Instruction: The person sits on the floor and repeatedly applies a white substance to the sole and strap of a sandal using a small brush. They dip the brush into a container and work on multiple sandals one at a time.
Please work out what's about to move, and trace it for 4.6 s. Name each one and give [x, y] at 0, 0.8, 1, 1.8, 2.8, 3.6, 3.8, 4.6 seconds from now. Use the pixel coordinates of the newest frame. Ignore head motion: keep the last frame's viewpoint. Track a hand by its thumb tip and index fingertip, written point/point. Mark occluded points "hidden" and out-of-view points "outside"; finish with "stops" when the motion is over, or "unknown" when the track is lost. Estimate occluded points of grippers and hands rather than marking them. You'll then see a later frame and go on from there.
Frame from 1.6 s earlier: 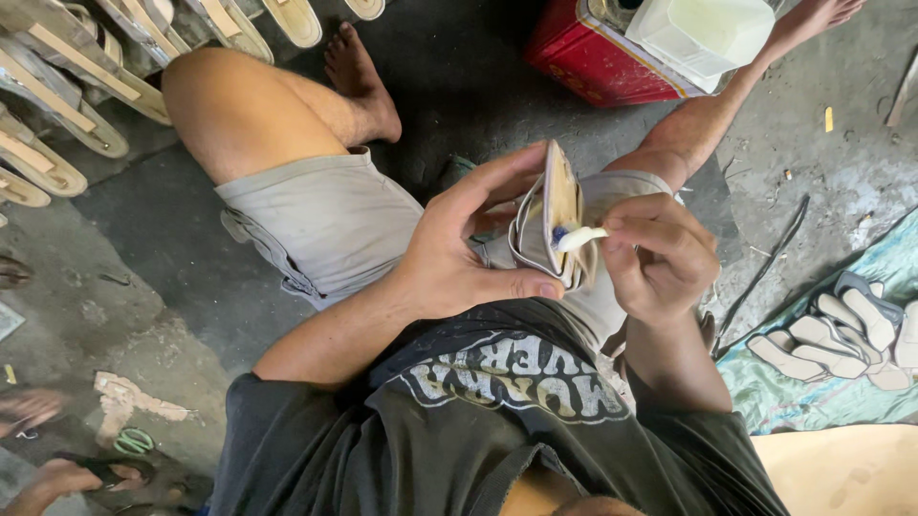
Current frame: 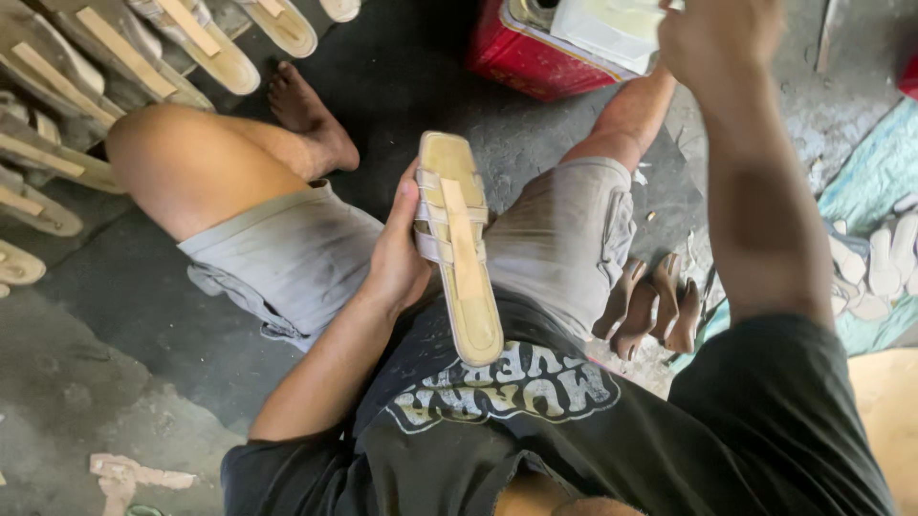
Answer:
white toothbrush with blue bristles: hidden [544, 222] [555, 208] [552, 250] [536, 251] hidden hidden [545, 221]
sandal with several lilac straps: [460, 247] [512, 249] [513, 254] [505, 251] [488, 242] [491, 259] [464, 222] [489, 201]
left hand: [404, 183]/[437, 156] [480, 215]/[484, 150] [485, 221]/[490, 158] [475, 222]/[475, 157] [426, 197]/[448, 137] [457, 254]/[472, 180] [431, 221]/[419, 148] [487, 242]/[429, 133]

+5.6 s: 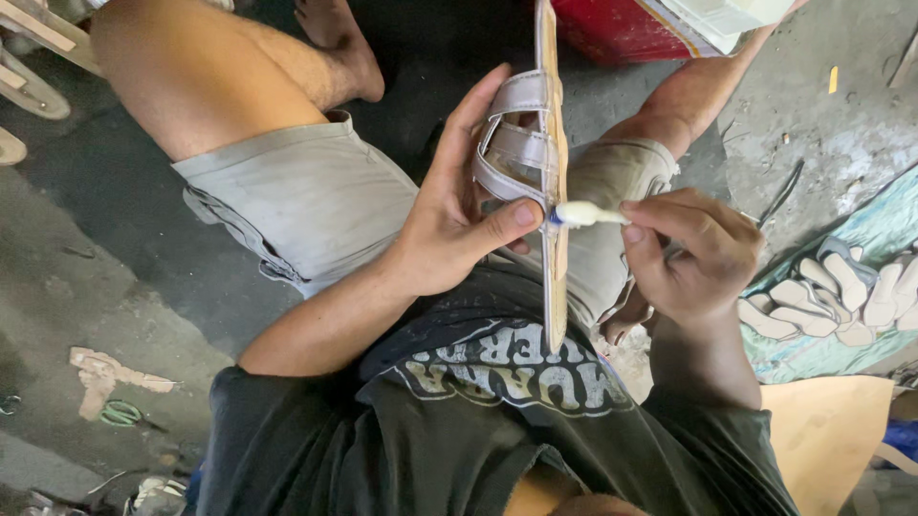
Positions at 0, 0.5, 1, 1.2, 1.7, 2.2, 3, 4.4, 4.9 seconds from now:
white toothbrush with blue bristles: [600, 215] [599, 244] [604, 313] [744, 252] [779, 15] [706, 75] [579, 178] [642, 118] [622, 136]
sandal with several lilac straps: [545, 172] [528, 156] [525, 115] [593, 144] [528, 127] [507, 139] [540, 163] [551, 185] [552, 209]
left hand: [532, 212]/[489, 77] [515, 178]/[450, 59] [502, 129]/[449, 36] [538, 197]/[530, 98] [533, 186]/[501, 79] [523, 174]/[482, 93] [531, 184]/[522, 181] [520, 221]/[543, 138] [522, 232]/[554, 143]
right hand: [627, 211]/[638, 205] [618, 231]/[631, 224] [595, 250]/[632, 240] [667, 194]/[690, 195] [789, 40]/[801, 11] [819, 28]/[820, 24] [601, 195]/[606, 182] [647, 150]/[659, 136] [635, 150]/[648, 143]

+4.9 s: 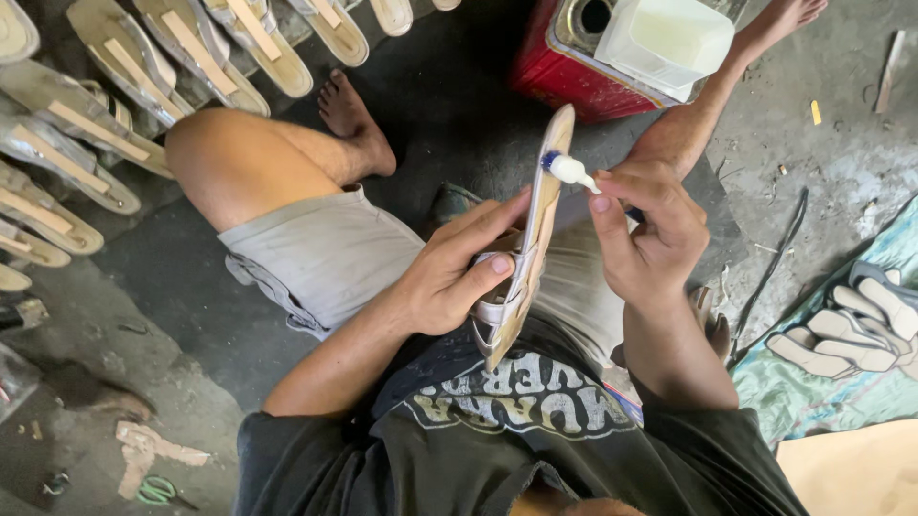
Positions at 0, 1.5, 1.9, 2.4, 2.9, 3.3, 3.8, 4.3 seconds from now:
white toothbrush with blue bristles: [584, 178] [573, 229] [556, 260] [570, 239] [583, 221] [592, 207] [556, 246] [563, 236]
sandal with several lilac straps: [531, 241] [505, 202] [499, 196] [486, 187] [480, 177] [502, 160] [508, 175] [509, 178]
left hand: [507, 261]/[527, 188] [491, 227]/[489, 154] [488, 227]/[480, 154] [455, 177]/[469, 141] [453, 183]/[460, 147] [495, 214]/[477, 137] [503, 227]/[482, 145] [506, 228]/[484, 143]
right hand: [597, 187]/[605, 181] [584, 232]/[591, 223] [569, 249]/[574, 245] [714, 75]/[719, 54] [749, 77]/[746, 69] [611, 219]/[610, 201] [574, 238]/[581, 231] [583, 237]/[585, 227]

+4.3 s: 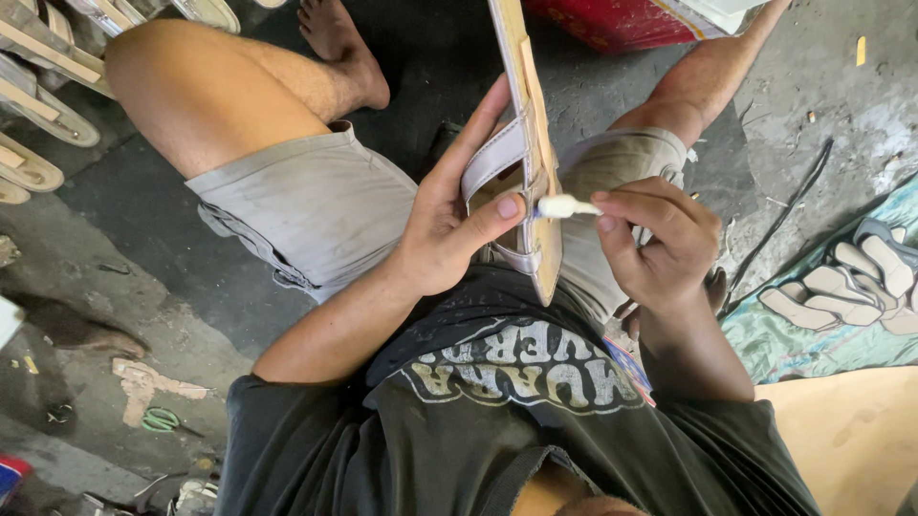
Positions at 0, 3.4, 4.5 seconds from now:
white toothbrush with blue bristles: [581, 208] outside outside
left hand: [521, 202]/[496, 96] [452, 58]/outside [505, 219]/[432, 103]
right hand: [604, 209]/[608, 199] outside [818, 10]/outside

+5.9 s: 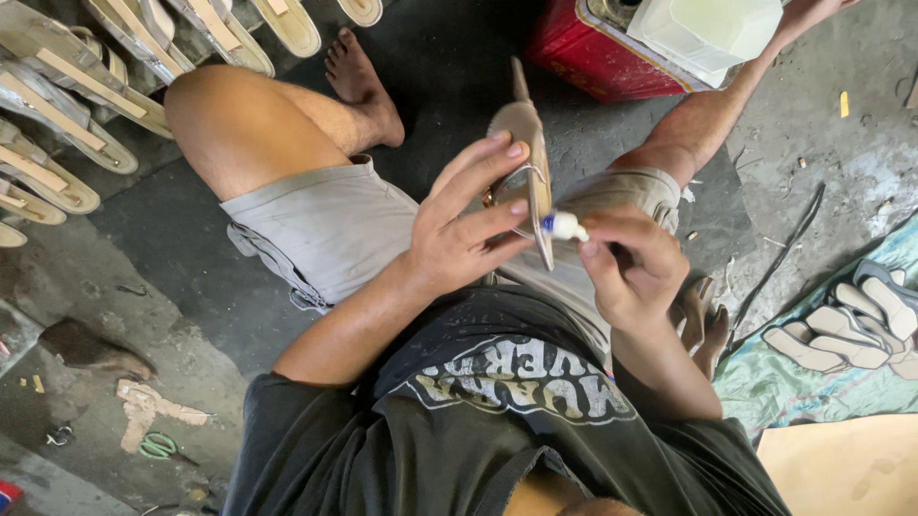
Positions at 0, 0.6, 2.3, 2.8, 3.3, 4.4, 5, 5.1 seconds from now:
white toothbrush with blue bristles: [577, 231] [580, 224] hidden hidden [574, 212] [590, 197] [586, 250] [584, 237]
sandal with one wide lilac strap: [528, 169] [550, 217] [515, 279] [498, 232] [542, 218] [551, 248] [513, 191] [515, 186]
left hand: [542, 241]/[525, 202] [550, 287]/[536, 187] [478, 243]/[510, 182] [471, 220]/[468, 145] [524, 223]/[505, 125] [533, 255]/[532, 157] [509, 203]/[462, 115] [511, 203]/[457, 119]
right hand: [586, 236]/[593, 224] [592, 229]/[600, 220] [741, 78]/[748, 76] unknown

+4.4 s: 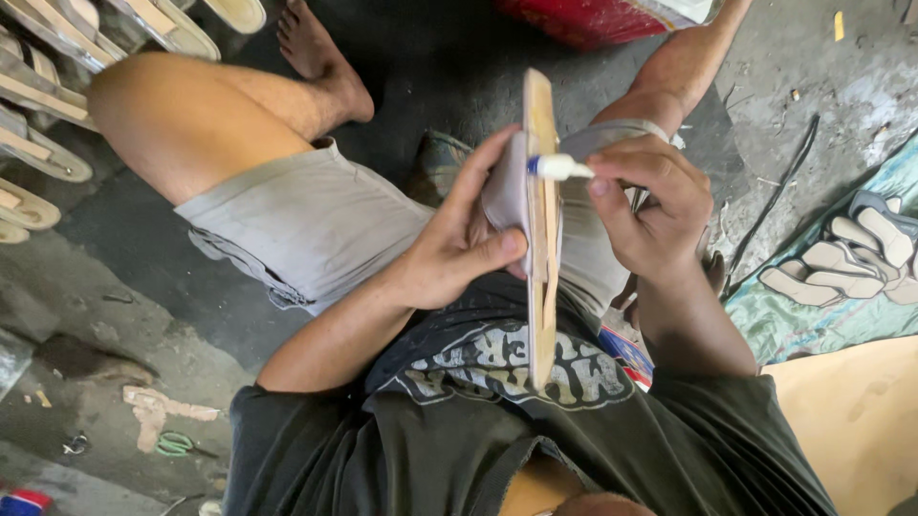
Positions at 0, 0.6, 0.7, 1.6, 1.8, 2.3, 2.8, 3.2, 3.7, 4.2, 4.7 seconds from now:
white toothbrush with blue bristles: [575, 169] [575, 227] [572, 213] [609, 263] [628, 298] [714, 38] [656, 103] [612, 154] [534, 221] [533, 249] [569, 135]
sandal with one wide lilac strap: [536, 229] [490, 172] [491, 165] [478, 142] [503, 143] [533, 118] [479, 161] [488, 182] [491, 182] [483, 165] [517, 194]
left hand: [518, 239]/[509, 130] [486, 186]/[427, 90] [488, 185]/[422, 95] [461, 149]/[399, 72] [461, 134]/[424, 67] [521, 190]/[481, 80] [513, 195]/[452, 116] [502, 190]/[468, 179] [495, 186]/[474, 185] [491, 180]/[469, 151] [506, 248]/[509, 171]
right hand: [598, 175]/[605, 166] [597, 222]/[601, 214] [599, 217]/[602, 208] [603, 263]/[618, 245] [584, 249]/[615, 243] [706, 98]/[718, 81] outside [644, 171]/[627, 151] [553, 230]/[551, 218] [544, 252]/[546, 243] [581, 166]/[588, 146]

